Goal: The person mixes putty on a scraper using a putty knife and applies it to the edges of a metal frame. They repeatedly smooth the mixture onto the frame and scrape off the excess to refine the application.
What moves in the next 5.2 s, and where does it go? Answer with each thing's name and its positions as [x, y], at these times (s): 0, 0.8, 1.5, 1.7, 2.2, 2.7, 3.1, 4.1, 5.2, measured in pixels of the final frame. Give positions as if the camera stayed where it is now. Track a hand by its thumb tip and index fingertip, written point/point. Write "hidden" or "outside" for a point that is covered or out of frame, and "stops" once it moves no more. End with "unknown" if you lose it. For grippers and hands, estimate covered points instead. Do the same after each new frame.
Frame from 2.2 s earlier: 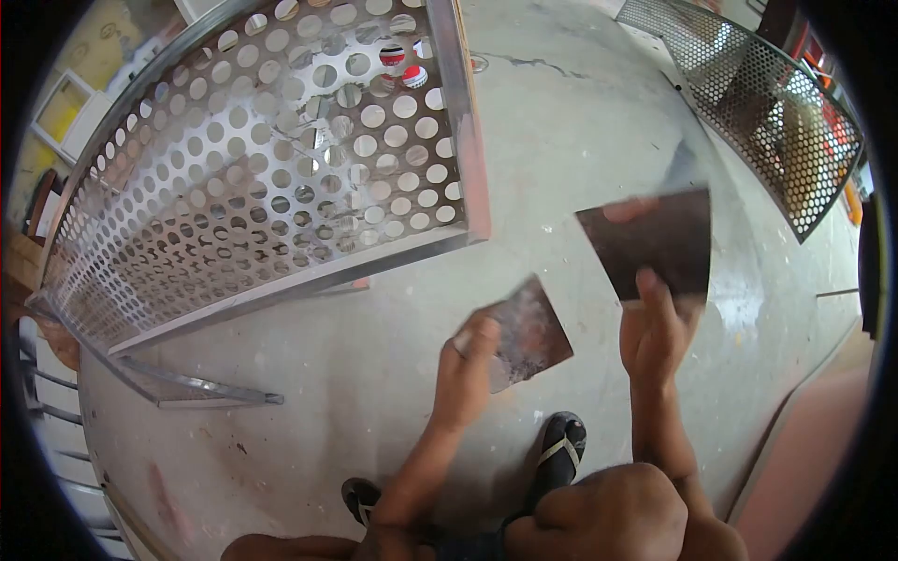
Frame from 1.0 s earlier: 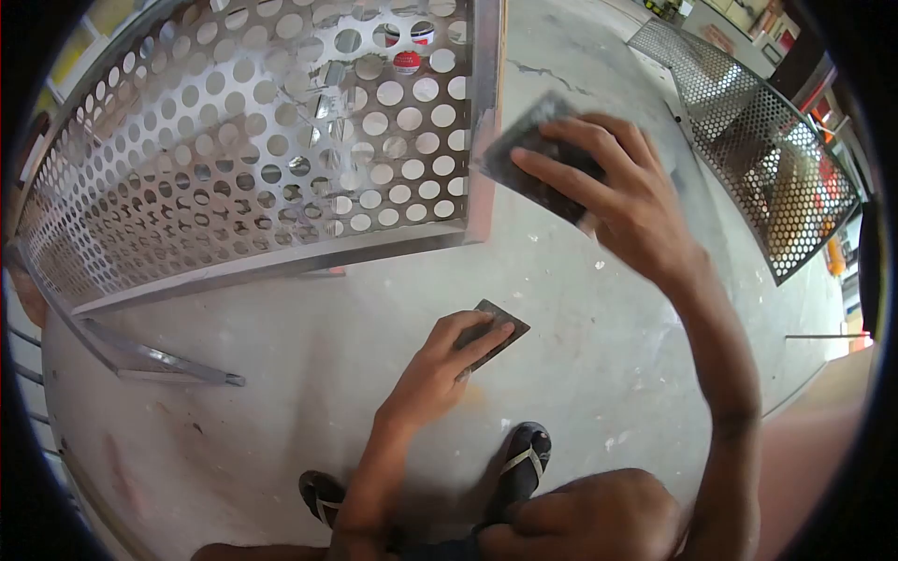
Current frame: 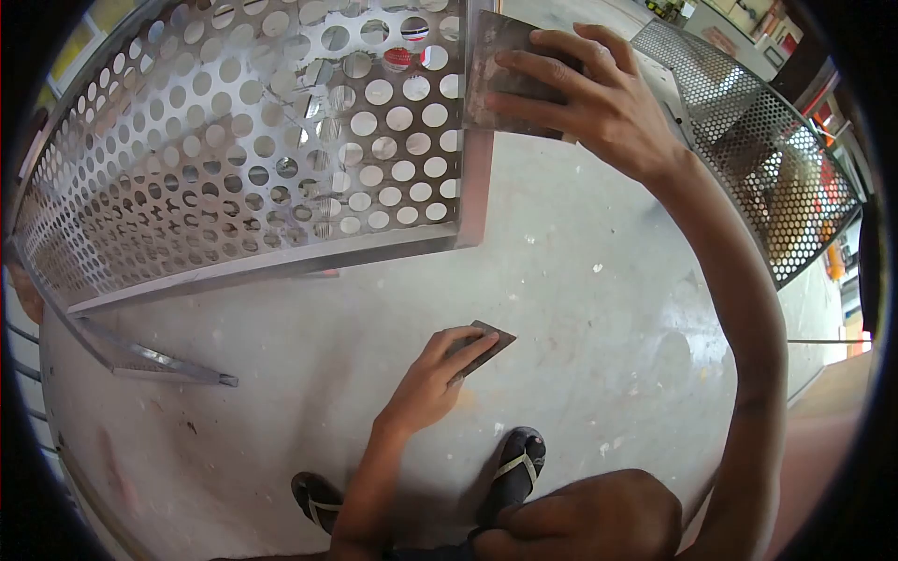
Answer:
putty-stained metal scraper: [483, 348] [481, 352] [484, 350] [479, 351] [475, 342] [483, 362] [467, 336] [448, 327] [432, 324]
wide dark putty knife with wooden grip: [526, 77] [548, 44] [524, 7] [561, 6] [588, 12] [535, 270] [568, 344] outside [505, 52]
left hand: [457, 375]/[494, 337] [457, 374]/[490, 338] [462, 374]/[493, 337] [458, 376]/[488, 337] [457, 354]/[472, 324] [420, 343]/[471, 307] [483, 353]/[477, 288] [446, 349]/[462, 304] [434, 342]/[445, 299]
right hand: [558, 123]/[504, 106] [576, 68]/[526, 56] [573, 30]/[506, 12] [593, 33]/[535, 9] [610, 39]/[573, 14] [563, 317]/[531, 287] [607, 352]/[574, 308] [528, 25]/outside [518, 91]/[489, 29]

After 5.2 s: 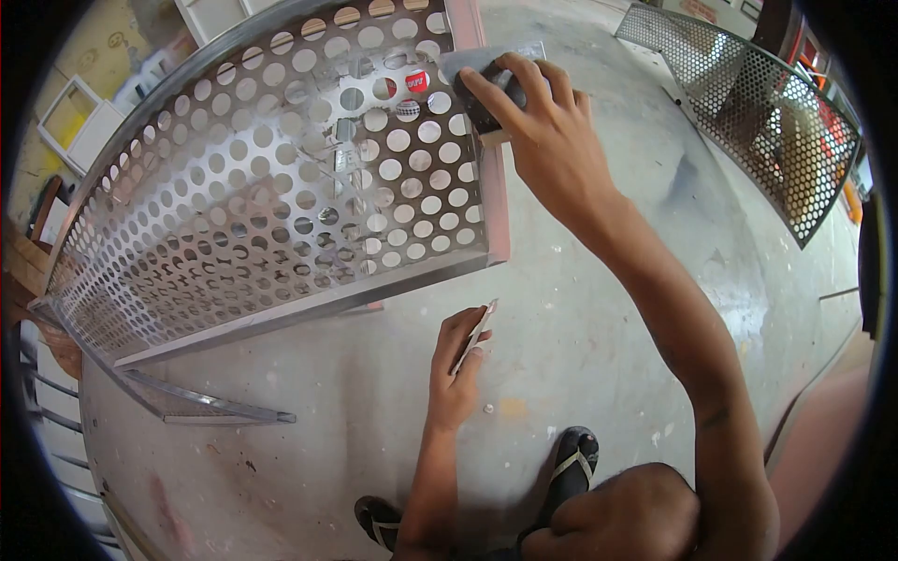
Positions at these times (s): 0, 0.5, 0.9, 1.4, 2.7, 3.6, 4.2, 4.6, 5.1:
putty-stained metal scraper: [474, 335] [464, 331] [461, 324] [492, 345] [390, 363] [445, 357] [424, 348] [457, 353] [507, 346]
wide dark putty knife with wooden grip: [494, 91] [503, 150] [508, 181] [543, 297] [474, 176] [458, 312] [555, 247] [521, 128] [617, 105]
left hand: [478, 351]/[482, 311] [467, 347]/[468, 310] [461, 349]/[454, 307] [446, 340]/[479, 318] [335, 349]/[365, 323] [399, 334]/[424, 312] [360, 337]/[401, 302] [404, 338]/[430, 298] [451, 326]/[493, 297]
right hand: [512, 121]/[477, 75] [523, 186]/[486, 143] [528, 217]/[490, 177] [553, 331]/[527, 299] [475, 162]/[487, 182] [516, 331]/[433, 305] [570, 256]/[573, 254] [535, 145]/[524, 130] [640, 74]/[621, 95]

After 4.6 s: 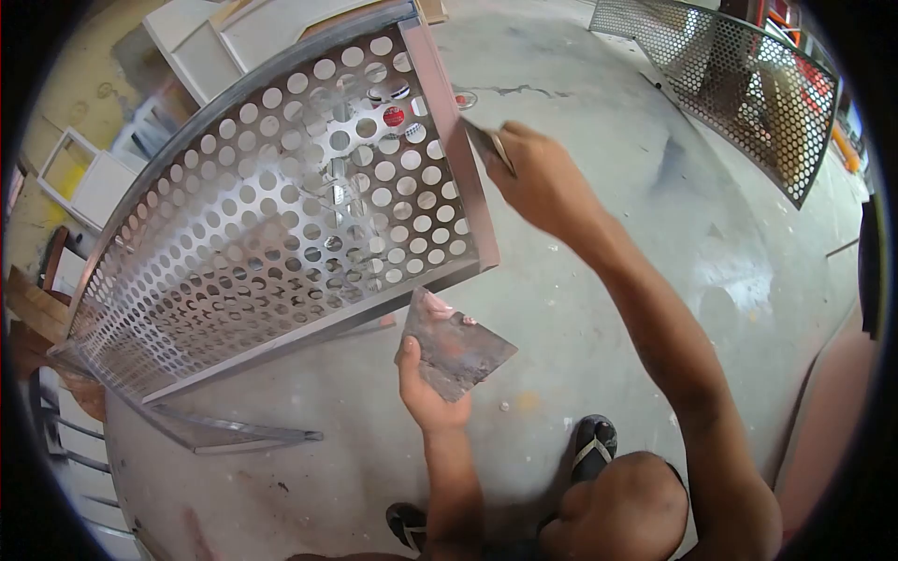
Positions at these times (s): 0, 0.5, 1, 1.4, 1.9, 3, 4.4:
putty-stained metal scraper: [453, 348] [495, 336] [563, 239] [565, 246] [584, 352] [598, 370] [471, 300]
wide dark putty knife with wooden grip: [485, 146] [554, 114] [672, 161] [635, 232] [649, 104] [559, 265] outside
left hand: [406, 338]/[426, 303] [445, 324]/[478, 295] [499, 231]/[529, 215] [541, 258]/[522, 243] [543, 363]/[556, 336] [528, 328]/[546, 308] [475, 326]/[471, 285]
right hand: [499, 159]/[489, 147] [569, 82]/[558, 104] [681, 153]/[666, 168] [650, 209]/[637, 232] [678, 137]/[659, 145] [600, 270]/[571, 300] [517, 8]/[438, 1]

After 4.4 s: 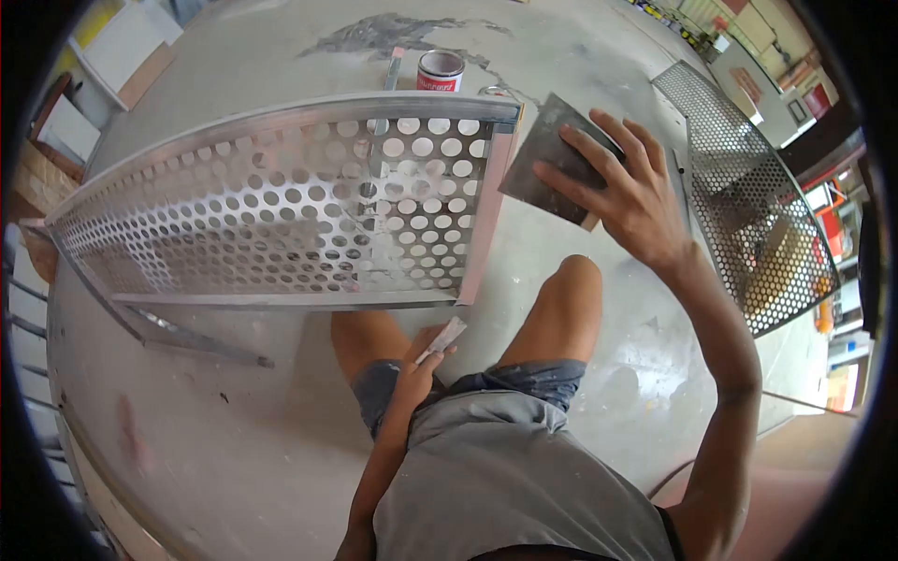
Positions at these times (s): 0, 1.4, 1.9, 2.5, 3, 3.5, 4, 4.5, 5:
putty-stained metal scraper: [443, 338] [439, 335] [440, 336] [440, 335] [478, 322] [526, 306] [492, 289] [414, 348] [407, 340]
wide dark putty knife with wooden grip: [560, 161] [552, 133] [548, 123] [544, 122] [589, 260] [595, 249] [598, 311] [540, 162] [528, 142]
left hand: [440, 356]/[448, 328] [434, 352]/[441, 327] [433, 354]/[441, 330] [434, 353]/[442, 329] [438, 308]/[473, 293] [493, 297]/[516, 267] [477, 319]/[503, 279] [414, 364]/[417, 335] [405, 355]/[411, 337]
right hand: [597, 194]/[545, 169] [582, 163]/[537, 149] [583, 146]/[536, 134] [576, 148]/[529, 135] [593, 301]/[581, 240] [592, 278]/[591, 247] [623, 307]/[593, 301] [541, 206]/[536, 148] [530, 186]/[512, 130]

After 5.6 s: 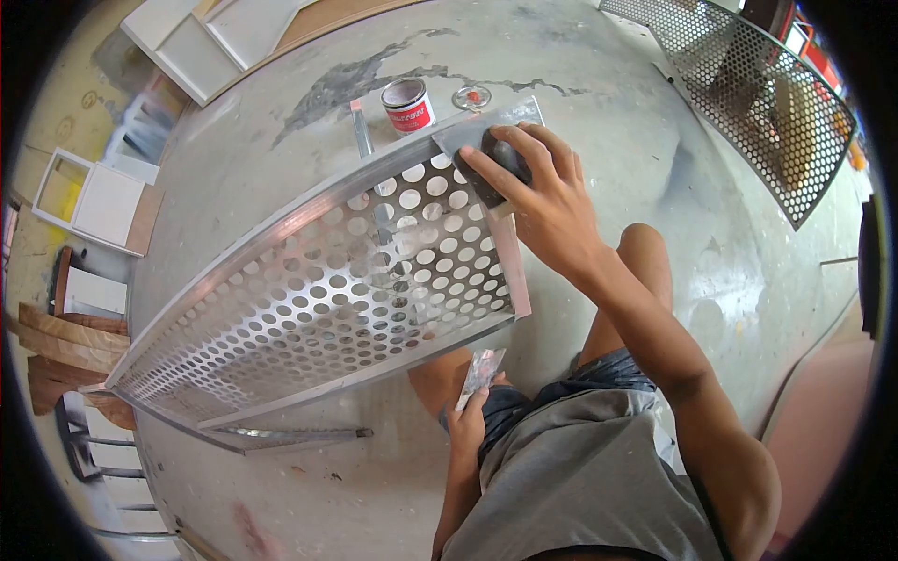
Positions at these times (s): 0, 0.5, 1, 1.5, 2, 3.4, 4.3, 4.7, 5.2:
putty-stained metal scraper: [481, 374] [483, 373] [482, 370] [479, 354] [482, 399] [408, 407] [442, 416] [457, 406] [441, 391]
wide dark putty knife with wooden grip: [492, 150] [491, 152] [500, 173] [529, 284] [518, 289] [547, 312] [525, 386] [453, 133] [453, 124]
left hand: [482, 390]/[479, 368] [485, 387]/[481, 363] [488, 385]/[483, 360] [454, 363]/[462, 332] [432, 400]/[459, 361] [365, 386]/[384, 350] [387, 391]/[412, 358] [416, 390]/[423, 354] [407, 379]/[405, 345]
right hand: [511, 197]/[470, 155] [503, 200]/[467, 158] [514, 215]/[478, 179] [549, 312]/[517, 280] [529, 312]/[520, 292] [548, 333]/[517, 303] [549, 333]/[551, 345] [526, 149]/[501, 131] [499, 121]/[487, 107]

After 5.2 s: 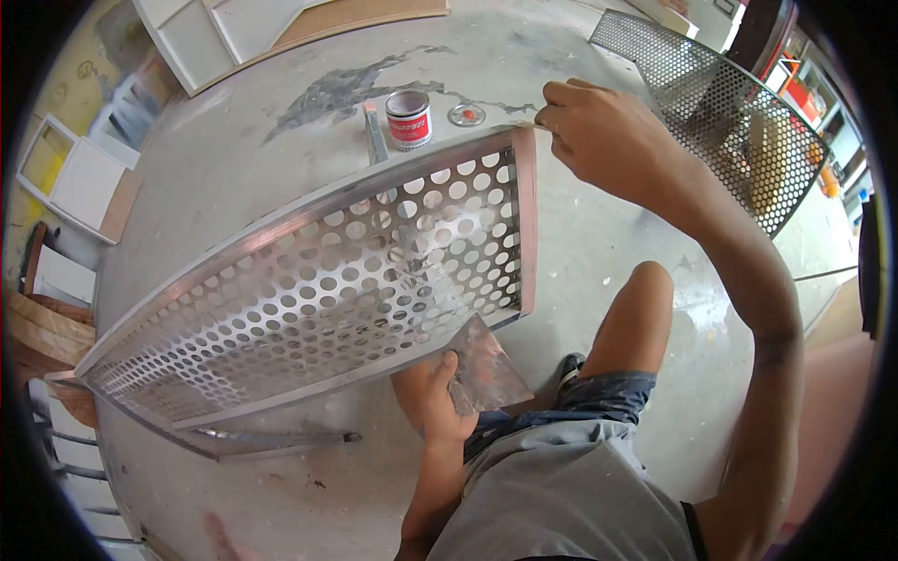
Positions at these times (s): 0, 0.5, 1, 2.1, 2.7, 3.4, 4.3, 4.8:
putty-stained metal scraper: [481, 367] [522, 362] [506, 296] [594, 262] [543, 273] [510, 296] [499, 296] [500, 300]
wide dark putty knife with wooden grip: [530, 128] [607, 319] [637, 291] [643, 195] [665, 207] [523, 102] [519, 110] [543, 116]
left hand: [450, 356]/[443, 326] [494, 344]/[503, 310] [487, 322]/[492, 279] [575, 270]/[569, 231] [541, 292]/[558, 247] [517, 306]/[520, 270] [503, 301]/[508, 270] [505, 303]/[510, 275]
right hand: [569, 131]/[558, 119] [607, 284]/[607, 281] [660, 287]/[634, 280] [650, 221]/[644, 188] [687, 202]/[652, 186] [551, 94]/[535, 93] [558, 104]/[536, 98] [581, 110]/[551, 102]

